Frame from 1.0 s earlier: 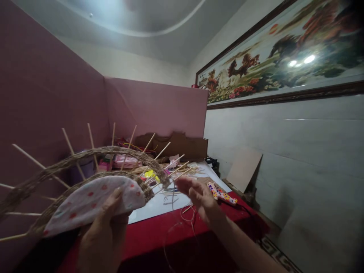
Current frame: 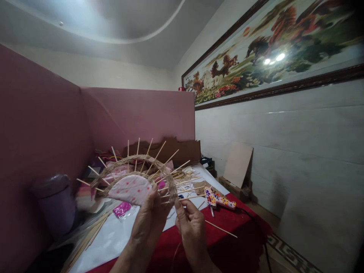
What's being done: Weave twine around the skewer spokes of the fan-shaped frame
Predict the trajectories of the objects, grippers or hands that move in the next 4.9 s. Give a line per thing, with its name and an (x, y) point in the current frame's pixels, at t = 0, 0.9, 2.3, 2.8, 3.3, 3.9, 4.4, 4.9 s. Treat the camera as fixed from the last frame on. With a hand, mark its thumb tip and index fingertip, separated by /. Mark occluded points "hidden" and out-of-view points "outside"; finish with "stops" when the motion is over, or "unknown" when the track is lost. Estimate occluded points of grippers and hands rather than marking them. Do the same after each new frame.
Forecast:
fan-shaped skewer frame with dotted fabric center: (131, 178) (135, 194) (138, 198) (139, 198) (138, 198) (146, 198) stops
strand of jute twine: (179, 216) (169, 234) (186, 220) (190, 218) (193, 219) (182, 217) (184, 218) (188, 210)
left hand: (159, 187)/(160, 182) (164, 206)/(163, 196) (162, 211)/(165, 204) (163, 211)/(165, 204) (163, 212)/(164, 203) (165, 212)/(170, 209) (164, 213)/(166, 209) (165, 214)/(166, 209)
right hand: (176, 202)/(175, 212) (166, 220)/(165, 232) (191, 212)/(189, 214) (194, 208)/(194, 210) (198, 213)/(197, 216) (178, 205)/(178, 211) (185, 206)/(186, 213) (191, 201)/(195, 208)

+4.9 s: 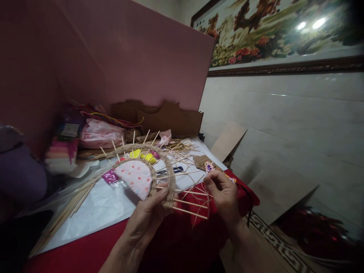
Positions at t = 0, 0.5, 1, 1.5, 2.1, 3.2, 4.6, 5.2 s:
strand of jute twine: (198, 188) (186, 189) (198, 188) (192, 189) (186, 179) (189, 166) (184, 183) (194, 174)
left hand: (171, 191)/(170, 184) (172, 191)/(173, 186) (169, 189)/(170, 183) (169, 190)/(170, 183) (169, 190)/(168, 184) (174, 193)/(173, 188) (173, 196)/(175, 191) (170, 197)/(172, 190)
right hand: (204, 180)/(206, 186) (186, 179)/(189, 186) (204, 177)/(204, 181) (194, 178)/(194, 182) (185, 167)/(185, 171) (192, 151)/(194, 155) (176, 175)/(173, 177) (190, 156)/(196, 161)

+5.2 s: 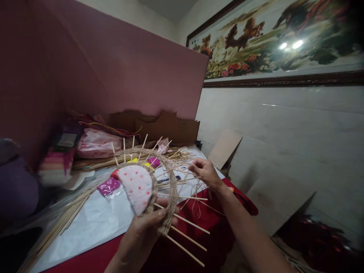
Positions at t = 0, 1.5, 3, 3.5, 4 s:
fan-shaped skewer frame with dotted fabric center: (146, 183) (154, 185) stops
strand of jute twine: (192, 184) (198, 179) (186, 191) stops
left hand: (168, 209)/(170, 202) (159, 233)/(171, 197) (160, 234)/(172, 204) (162, 217)/(168, 191) (131, 198)/(152, 183)
right hand: (188, 165)/(194, 170) (194, 167)/(195, 169) (178, 179)/(177, 183) (178, 184)/(175, 188) (176, 183)/(177, 187)

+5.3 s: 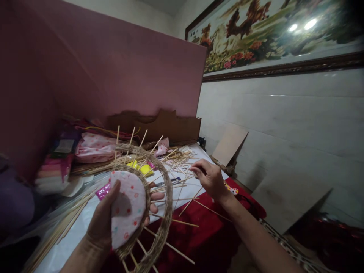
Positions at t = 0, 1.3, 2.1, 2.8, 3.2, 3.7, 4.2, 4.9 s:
fan-shaped skewer frame with dotted fabric center: (140, 206) (139, 217) (134, 216) (135, 218) (140, 217) (147, 217) (147, 218) (148, 215)
strand of jute twine: (187, 180) (180, 183) (180, 175) (188, 169) (187, 170) (182, 175) (177, 174) (186, 177)
left hand: (127, 184)/(148, 187) (120, 189)/(151, 188) (115, 187)/(152, 192) (121, 189)/(153, 196) (128, 188)/(159, 197) (137, 191)/(163, 202) (137, 191)/(165, 205) (139, 188)/(163, 199)
right hand: (190, 168)/(191, 170) (176, 174)/(180, 177) (180, 166)/(182, 169) (189, 156)/(193, 160) (182, 162)/(187, 160) (179, 170)/(178, 164) (174, 173)/(169, 166) (188, 173)/(183, 171)

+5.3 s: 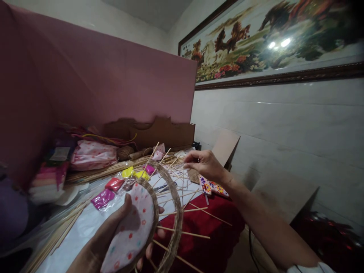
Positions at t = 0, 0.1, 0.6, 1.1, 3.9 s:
fan-shaped skewer frame with dotted fabric center: (144, 221) (143, 224) (143, 225) (143, 224) (148, 229)
strand of jute twine: (184, 176) (185, 175) (176, 179) (174, 177) (165, 172)
left hand: (136, 197)/(160, 208) (136, 198)/(162, 212) (133, 197)/(161, 215) (134, 197)/(162, 212) (137, 206)/(156, 217)
right hand: (184, 165)/(184, 164) (185, 166)/(186, 165) (172, 174)/(174, 174) (169, 171)/(172, 172) (165, 170)/(168, 172)

